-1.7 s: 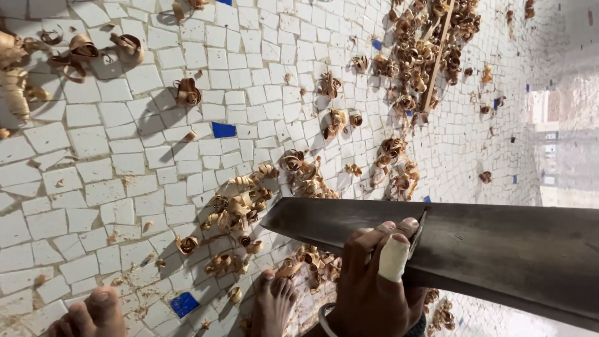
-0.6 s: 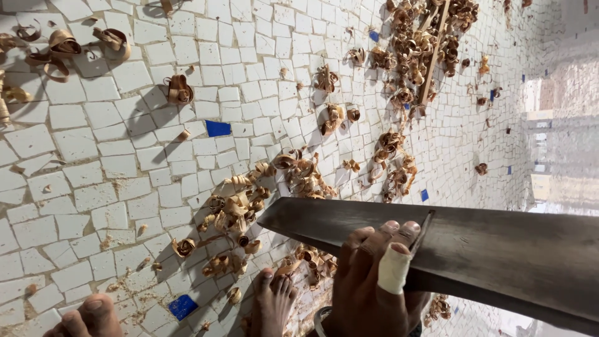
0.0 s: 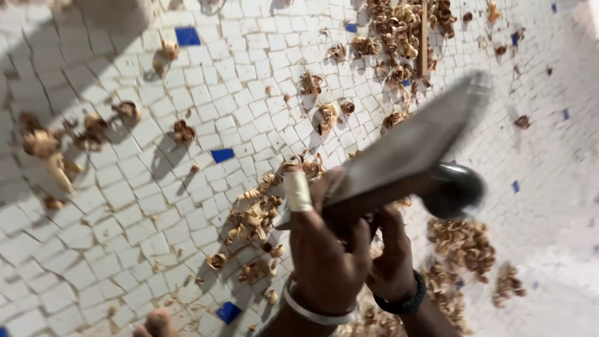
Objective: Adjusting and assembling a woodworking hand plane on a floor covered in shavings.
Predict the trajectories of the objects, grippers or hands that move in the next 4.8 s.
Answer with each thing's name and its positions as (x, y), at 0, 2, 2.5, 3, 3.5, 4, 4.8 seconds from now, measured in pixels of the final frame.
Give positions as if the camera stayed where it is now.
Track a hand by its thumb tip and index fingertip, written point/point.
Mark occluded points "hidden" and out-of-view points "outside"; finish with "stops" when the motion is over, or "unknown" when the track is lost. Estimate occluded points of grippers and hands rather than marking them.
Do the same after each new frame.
metal hand plane with round knob: (388, 173) (373, 218) (376, 244) (360, 231) (365, 242) (364, 247) (358, 252)
left hand: (370, 218)/(311, 186) (361, 277)/(341, 229) (364, 271)/(331, 229) (393, 285)/(386, 257) (369, 280)/(356, 248) (371, 283)/(366, 268) (377, 281)/(361, 268)

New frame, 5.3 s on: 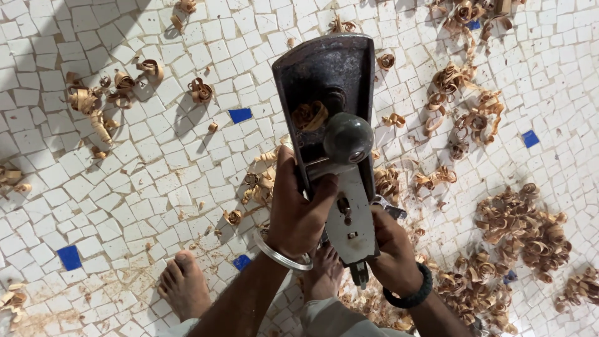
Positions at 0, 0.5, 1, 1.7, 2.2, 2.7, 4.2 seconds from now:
left hand: (334, 177)/(320, 160) (334, 177)/(321, 161) (334, 178)/(323, 159) (334, 175)/(324, 153) (337, 179)/(328, 150) (334, 179)/(319, 137) (340, 184)/(327, 142)
right hand: (352, 241)/(346, 220) (357, 241)/(347, 222) (352, 246)/(354, 216) (353, 238)/(345, 222) (357, 240)/(354, 212) stops

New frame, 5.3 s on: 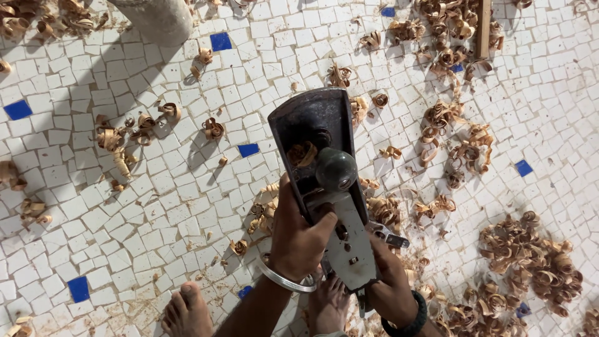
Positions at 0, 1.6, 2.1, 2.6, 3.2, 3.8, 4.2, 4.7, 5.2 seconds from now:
metal hand plane with round knob: (325, 192) hidden (472, 248) (502, 216) (377, 206) (372, 196) (370, 197) (373, 198) (369, 194)

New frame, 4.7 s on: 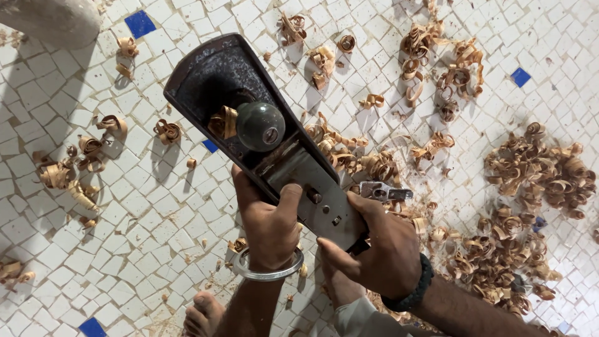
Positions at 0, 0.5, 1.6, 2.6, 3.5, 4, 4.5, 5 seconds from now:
metal hand plane with round knob: (271, 154) (270, 152) (269, 151) (268, 145) (264, 143) (269, 144) stops
right hand: (325, 245)/(353, 195) (343, 245)/(335, 219) (330, 253)/(338, 203) (332, 247)/(357, 196) (332, 243)/(355, 197) (335, 242)/(356, 198) (332, 239)/(331, 212) (337, 228)/(342, 205)

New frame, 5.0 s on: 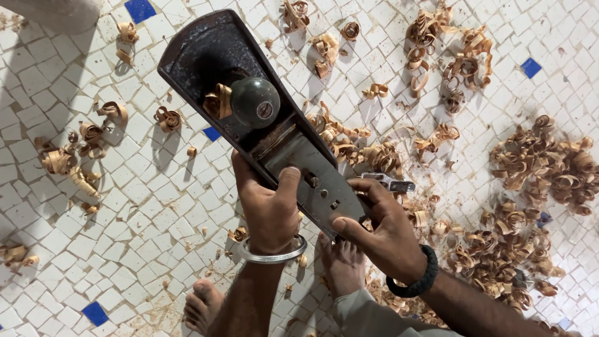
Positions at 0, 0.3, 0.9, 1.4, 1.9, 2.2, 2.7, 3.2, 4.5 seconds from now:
metal hand plane with round knob: (270, 136) (269, 136) (268, 138) (269, 137) (270, 137) (268, 136) (268, 136) (267, 136) (256, 137)
shiny metal lever cap: (387, 183) (387, 183) (387, 183) (387, 183) (387, 183) (387, 183) (387, 183) hidden (419, 152)
left hand: (293, 168)/(263, 135) (292, 168)/(262, 135) (291, 169)/(262, 137) (293, 168)/(263, 136) (294, 168)/(264, 136) (293, 168)/(262, 134) (291, 167)/(263, 136) (290, 168)/(261, 136) (279, 172)/(251, 141)
right hand: (337, 221)/(343, 197) (339, 223)/(341, 198) (371, 203)/(351, 199) (377, 198)/(355, 178) (376, 198)/(357, 174) (376, 201)/(355, 176) (378, 201)/(351, 180) (391, 184)/(370, 179) (447, 177)/(432, 173)

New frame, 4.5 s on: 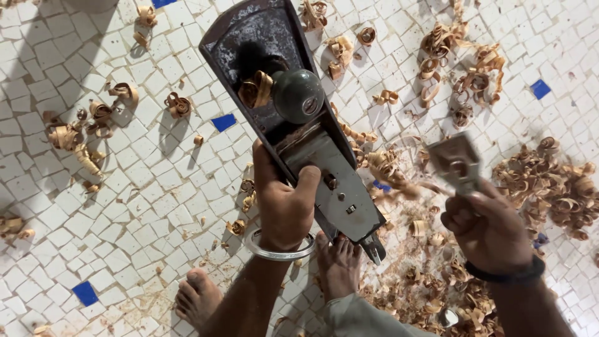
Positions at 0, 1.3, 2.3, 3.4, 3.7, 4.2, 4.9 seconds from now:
shiny metal lever cap: (457, 165) (333, 189) (321, 185) (311, 179) (310, 178) (316, 178) (318, 175)
left hand: (312, 166)/(289, 132) (298, 152)/(288, 132) (314, 159)/(290, 133) (309, 157)/(288, 134) stops
right hand: (471, 194)/(455, 188) (359, 245)/(360, 207) (361, 239)/(349, 206) (345, 244)/(355, 182) (344, 247)/(352, 179) (342, 241)/(349, 188) (342, 242)/(350, 187)

